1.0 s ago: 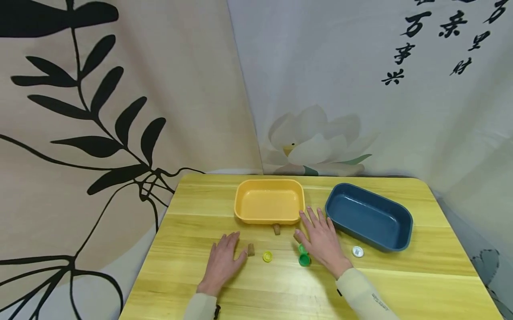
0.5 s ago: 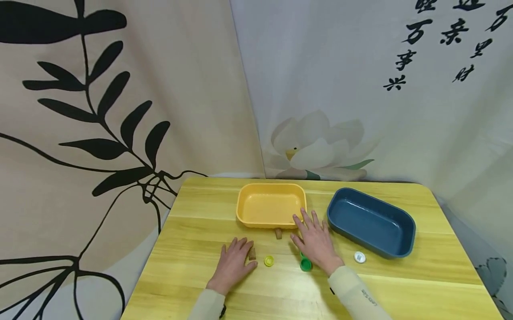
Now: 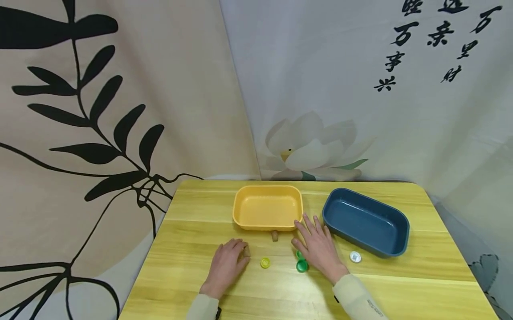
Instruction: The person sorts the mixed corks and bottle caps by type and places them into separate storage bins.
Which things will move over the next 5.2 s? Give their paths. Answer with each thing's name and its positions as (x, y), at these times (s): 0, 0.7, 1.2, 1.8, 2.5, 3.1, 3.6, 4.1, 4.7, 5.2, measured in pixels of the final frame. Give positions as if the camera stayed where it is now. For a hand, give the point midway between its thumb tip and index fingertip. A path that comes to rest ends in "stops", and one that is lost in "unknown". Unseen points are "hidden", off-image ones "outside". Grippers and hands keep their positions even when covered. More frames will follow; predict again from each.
brown cork: (247, 252) (259, 224) (270, 212) (270, 222) stops
yellow bottle cap: (265, 262) (265, 262) (265, 262) (265, 262) (265, 262) (265, 262) (265, 262) (265, 262) (266, 263) (276, 256)
left hand: (244, 251) (256, 223) (267, 211) (264, 209) (257, 237) (259, 253) (260, 258) (262, 262) (262, 263) (273, 256)

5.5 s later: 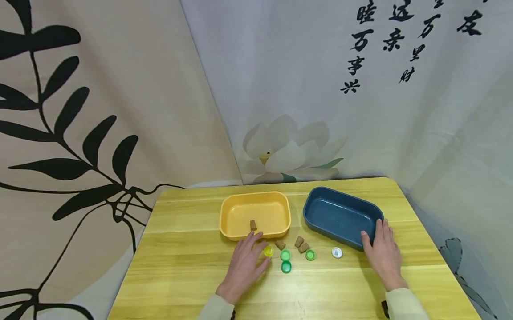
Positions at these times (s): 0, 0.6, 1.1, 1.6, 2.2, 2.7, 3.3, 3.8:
yellow bottle cap: (268, 252) (295, 234) (314, 218) (310, 227) stops
dark blue storage bin: (344, 219) (331, 221) stops
left hand: (264, 250) (291, 235) (309, 218) (311, 215) (289, 236) (277, 258) (290, 276) (289, 281)
right hand: (366, 225) (356, 227) stops

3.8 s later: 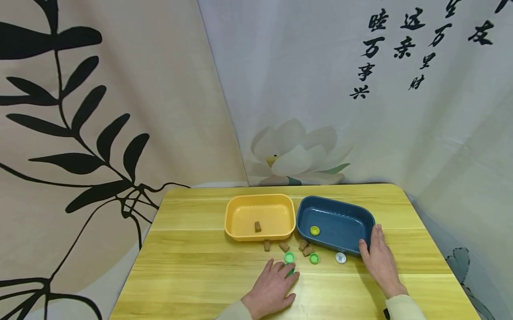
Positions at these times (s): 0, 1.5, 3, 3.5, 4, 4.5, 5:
dark green bottle cap: (289, 272) (277, 279) (337, 232) (331, 233) stops
left hand: (293, 284) (274, 277) (333, 231) (332, 227) (308, 232) (276, 239) (258, 242)
right hand: (364, 233) (364, 233) (364, 233) (365, 233) (364, 233) (363, 232) (347, 232)

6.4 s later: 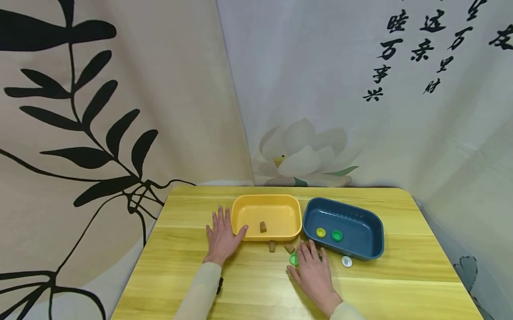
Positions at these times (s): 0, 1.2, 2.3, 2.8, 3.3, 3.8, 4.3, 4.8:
light green bottle cap: (294, 260) (339, 251) (355, 230) (352, 232) stops
brown cork: (289, 248) (289, 248) (289, 248) (289, 248) (289, 248) (289, 248) (286, 253) (287, 262)
right hand: (288, 257) (334, 251) (349, 230) (331, 230) (296, 248) (280, 255) (276, 256) (280, 265)

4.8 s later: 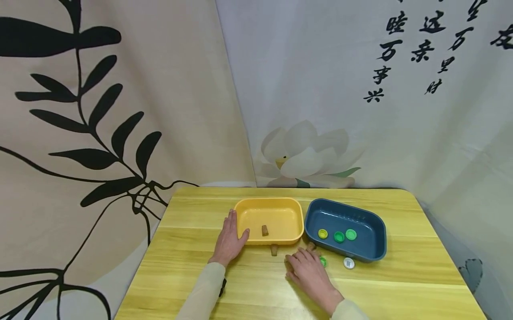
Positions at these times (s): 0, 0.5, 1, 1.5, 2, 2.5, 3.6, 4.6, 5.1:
brown cork: (289, 262) (292, 263) (291, 257) (288, 238) (281, 224) (276, 219) (272, 229) stops
right hand: (282, 266) (288, 266) (288, 260) (283, 240) (276, 225) (271, 221) (278, 228) (303, 264) (308, 261)

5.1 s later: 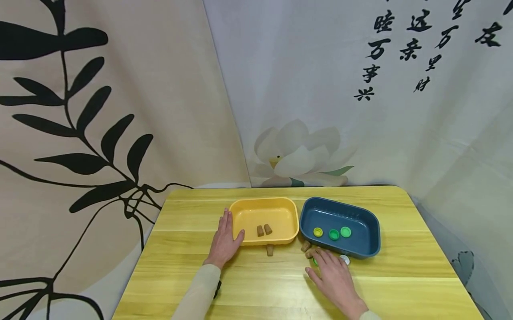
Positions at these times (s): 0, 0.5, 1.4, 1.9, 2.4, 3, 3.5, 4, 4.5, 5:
brown cork: (310, 253) (298, 262) (297, 266) (297, 268) (292, 257) (285, 235) (278, 224) (276, 220) (273, 227) (273, 227)
right hand: (304, 260) (292, 265) (294, 270) (294, 267) (289, 258) (280, 238) (273, 225) (272, 223) (271, 223) (265, 236)

